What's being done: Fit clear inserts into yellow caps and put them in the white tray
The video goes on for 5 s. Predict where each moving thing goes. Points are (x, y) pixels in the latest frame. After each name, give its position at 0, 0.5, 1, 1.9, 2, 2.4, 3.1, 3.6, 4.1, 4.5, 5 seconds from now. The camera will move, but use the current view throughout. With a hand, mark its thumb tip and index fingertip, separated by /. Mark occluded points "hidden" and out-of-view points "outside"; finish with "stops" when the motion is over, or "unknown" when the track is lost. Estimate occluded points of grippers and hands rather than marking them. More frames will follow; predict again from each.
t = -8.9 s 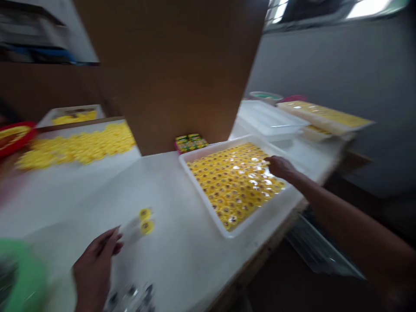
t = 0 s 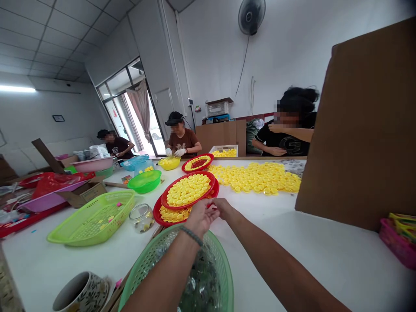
stacked red round trays of yellow caps: hidden hidden hidden (259, 297) outside hidden hidden hidden hidden hidden hidden
green mesh basket of clear inserts: (185, 276) (185, 276) (185, 276) outside outside (165, 286) (168, 259) stops
handful of yellow caps: hidden hidden hidden hidden hidden hidden hidden hidden (295, 263) (302, 262) (304, 264)
right hand: (211, 196)/(210, 198) (228, 217)/(227, 214) (253, 256)/(250, 254) (343, 296)/(351, 309) (341, 290)/(350, 304) (349, 296)/(359, 309) (331, 284)/(322, 260) (318, 286)/(312, 257) (319, 279)/(306, 249) (313, 282)/(297, 247) (316, 281)/(302, 250)

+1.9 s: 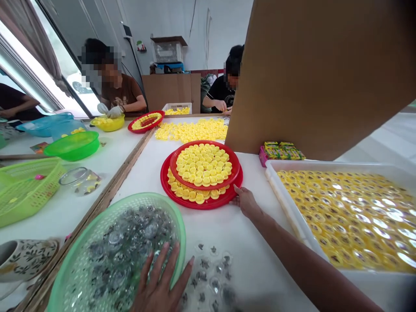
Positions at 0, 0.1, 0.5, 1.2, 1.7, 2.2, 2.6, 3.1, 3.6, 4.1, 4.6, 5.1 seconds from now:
stacked red round trays of yellow caps: (187, 196) (188, 213) hidden hidden hidden hidden hidden hidden hidden hidden hidden hidden
green mesh basket of clear inserts: (120, 256) (119, 258) (116, 215) (117, 200) stops
left hand: (183, 289)/(193, 261) (178, 281)/(189, 255) (155, 233)/(168, 217) (207, 183)/(203, 174) (204, 183)/(204, 176) (208, 182)/(206, 175) (216, 183)/(213, 171) (214, 183)/(212, 173) (213, 183)/(212, 174) (215, 183)/(214, 171) stops
right hand: (232, 183)/(234, 188) (232, 182)/(234, 186) (235, 183)/(237, 187) (228, 180)/(227, 170) (222, 183)/(223, 171) (224, 180)/(221, 168) (221, 183)/(217, 168) (222, 182)/(219, 169) (225, 182)/(219, 169) (224, 182)/(216, 169) stops

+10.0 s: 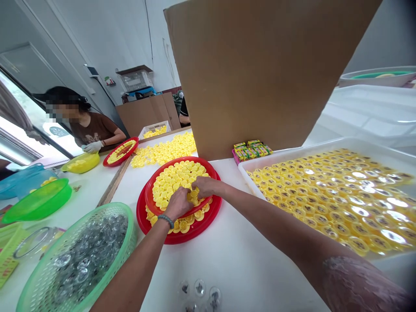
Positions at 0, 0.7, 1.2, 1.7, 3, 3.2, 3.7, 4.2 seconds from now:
left hand: (192, 204)/(190, 193) (191, 205)/(190, 193) (190, 207)/(193, 195) (190, 205)/(192, 194) (191, 204)/(193, 199) (190, 203)/(194, 198) (192, 201)/(193, 198) (189, 196)/(189, 194)
right hand: (199, 199)/(193, 190) (200, 201)/(193, 190) (201, 203)/(194, 192) (201, 202)/(195, 193) (203, 199)/(199, 194) (202, 198)/(201, 194) (202, 197)/(201, 194) (197, 196)/(197, 193)

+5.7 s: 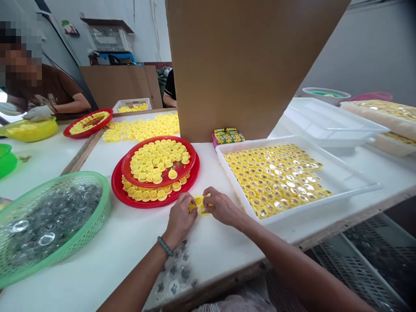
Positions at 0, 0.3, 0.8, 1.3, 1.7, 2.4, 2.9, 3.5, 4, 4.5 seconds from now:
handful of yellow caps: (200, 205) (196, 206) (198, 208) (197, 206) (197, 206) (197, 206) (197, 206) (192, 206) (183, 209) (186, 207)
single yellow cap: (173, 174) (173, 174) (173, 174) (173, 174) (173, 174) (173, 174) (171, 174) (193, 214) (189, 229) (189, 229)
left hand: (194, 207)/(195, 204) (190, 210)/(191, 204) (190, 217)/(187, 200) (187, 213)/(184, 201) (175, 211)/(178, 212) (168, 206)/(171, 210) (177, 211)/(176, 206) (181, 219)/(187, 216) (179, 217)/(181, 211) (166, 206)/(169, 210)
right hand: (206, 209)/(206, 210) (202, 213)/(201, 208) (205, 215)/(201, 194) (196, 181)/(193, 180) (183, 165)/(182, 167) (175, 167)/(173, 169) (169, 178)/(169, 172) (193, 216)/(190, 211) (185, 206)/(185, 209) (167, 173)/(168, 175)

